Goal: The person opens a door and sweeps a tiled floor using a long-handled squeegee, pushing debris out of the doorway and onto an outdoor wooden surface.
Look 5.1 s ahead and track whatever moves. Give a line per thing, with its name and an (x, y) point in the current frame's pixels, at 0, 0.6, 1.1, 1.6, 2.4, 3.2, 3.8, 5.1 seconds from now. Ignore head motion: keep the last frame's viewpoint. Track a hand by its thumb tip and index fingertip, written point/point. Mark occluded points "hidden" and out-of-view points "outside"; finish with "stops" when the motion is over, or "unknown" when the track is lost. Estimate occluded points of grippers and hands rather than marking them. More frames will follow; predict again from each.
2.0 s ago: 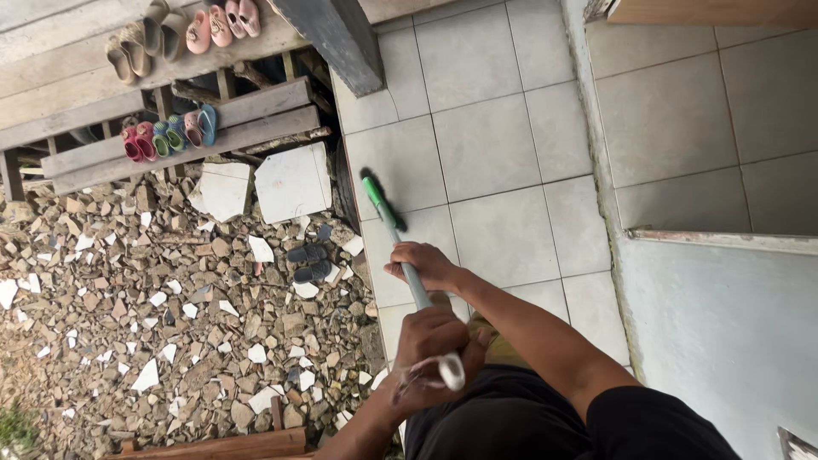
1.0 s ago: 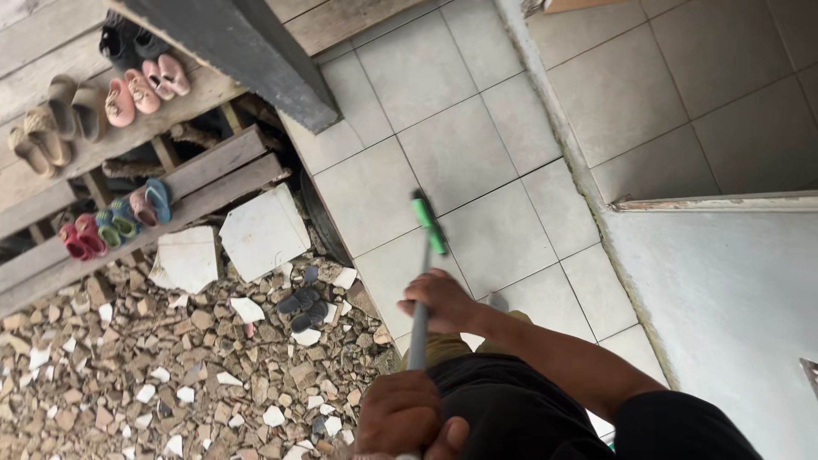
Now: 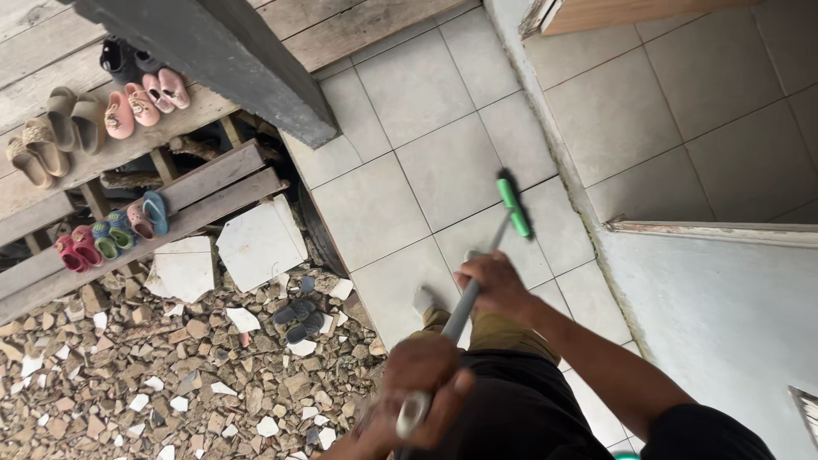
green broom with long gray handle: (492, 248) (459, 205) (488, 213) (432, 211) (308, 215) (319, 193) (370, 205) (560, 214)
left hand: (462, 378)/(442, 392) (558, 305)/(528, 337) (560, 296)/(547, 331) (520, 323)/(483, 354) (336, 302)/(318, 334) (246, 307)/(266, 328) (417, 266)/(397, 297) (580, 294)/(560, 316)
right hand: (457, 279)/(473, 285) (431, 252)/(450, 256) (463, 259)/(479, 262) (414, 275)/(434, 278) (304, 270)/(321, 268) (313, 258)/(331, 253) (357, 251)/(372, 253) (514, 249)/(531, 254)

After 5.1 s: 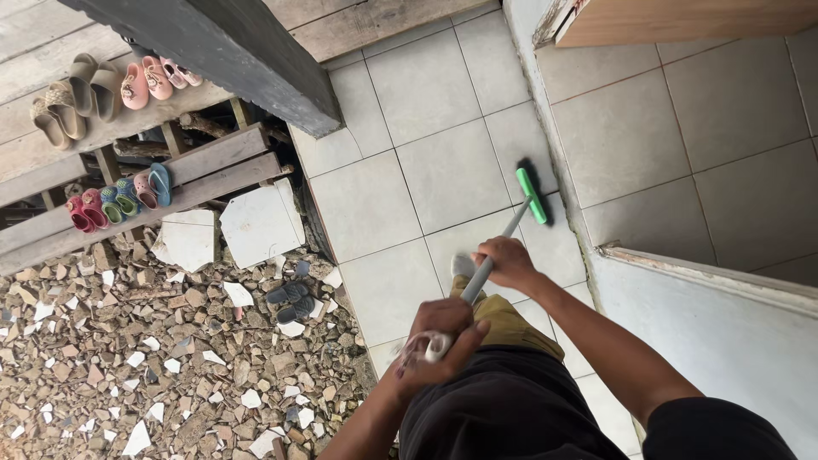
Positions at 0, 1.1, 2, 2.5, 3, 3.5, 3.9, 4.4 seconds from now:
green broom with long gray handle: (506, 234) (478, 305) (476, 349) (552, 359) (472, 382) (543, 384) (412, 428) (488, 409)
left hand: (488, 324)/(464, 344) (453, 418)/(434, 431) outside outside outside outside outside outside
right hand: (470, 259)/(486, 266) (454, 308)/(465, 310) (456, 358)/(473, 362) (515, 356)/(531, 363) (450, 383)/(464, 386) (512, 377)/(522, 381) (397, 423)/(415, 422) (472, 367)/(489, 371)

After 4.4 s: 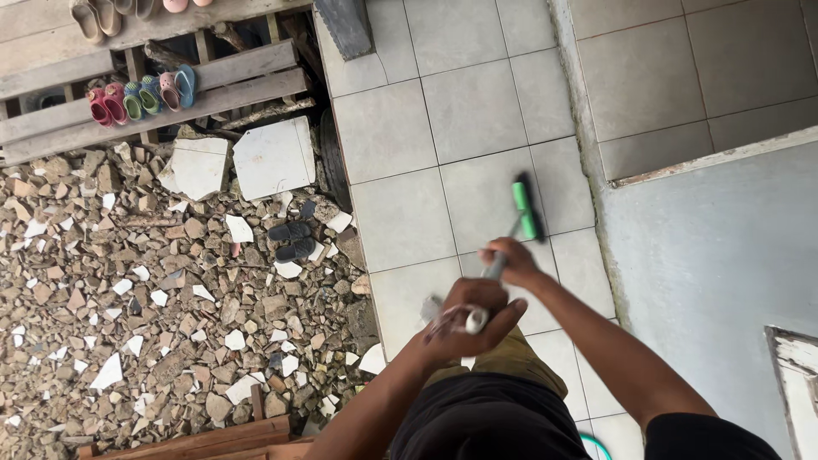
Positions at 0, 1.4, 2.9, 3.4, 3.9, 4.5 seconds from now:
green broom with long gray handle: (498, 261) (518, 276) (484, 344) (541, 334) (539, 347) (439, 370)
left hand: (522, 303)/(502, 326) (531, 411)/(493, 425) outside outside outside outside
right hand: (479, 254)/(495, 261) (480, 295)/(498, 305) (461, 357)/(479, 356) (511, 343)/(521, 342) (511, 354)/(530, 361) (429, 380)/(446, 382)

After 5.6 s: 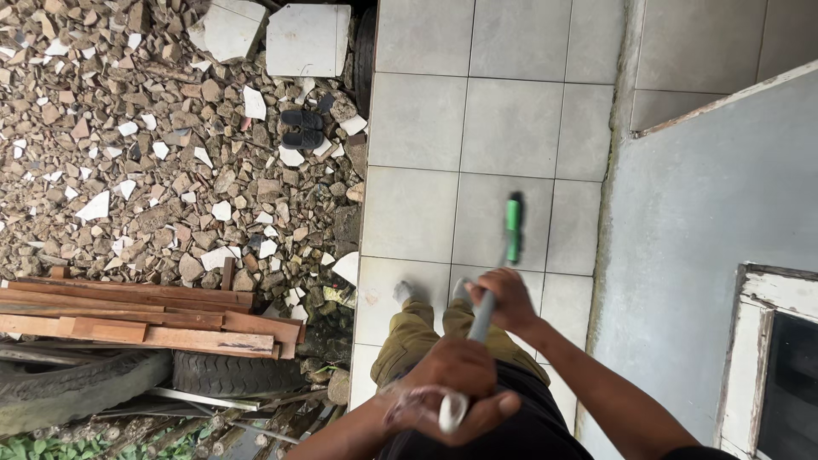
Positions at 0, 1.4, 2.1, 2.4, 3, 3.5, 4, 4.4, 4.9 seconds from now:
green broom with long gray handle: (501, 264) (453, 280) (542, 289) (394, 280) (554, 293) (365, 281) (568, 244) (420, 201) (579, 188)
left hand: (508, 401)/(466, 410) (509, 411)/(468, 426) (536, 383)/(506, 394) (482, 395)/(442, 415) (531, 376)/(500, 376) (459, 402)/(420, 412) (563, 337)/(525, 346) (553, 275)/(516, 297) (559, 242)/(534, 253)
right hand: (470, 290)/(489, 299) (426, 301)/(437, 309) (507, 298)/(524, 314) (380, 301)/(400, 311) (521, 303)/(536, 315) (358, 304)/(374, 307) (525, 262)/(541, 274) (401, 229)/(413, 233) (523, 216)/(538, 227)

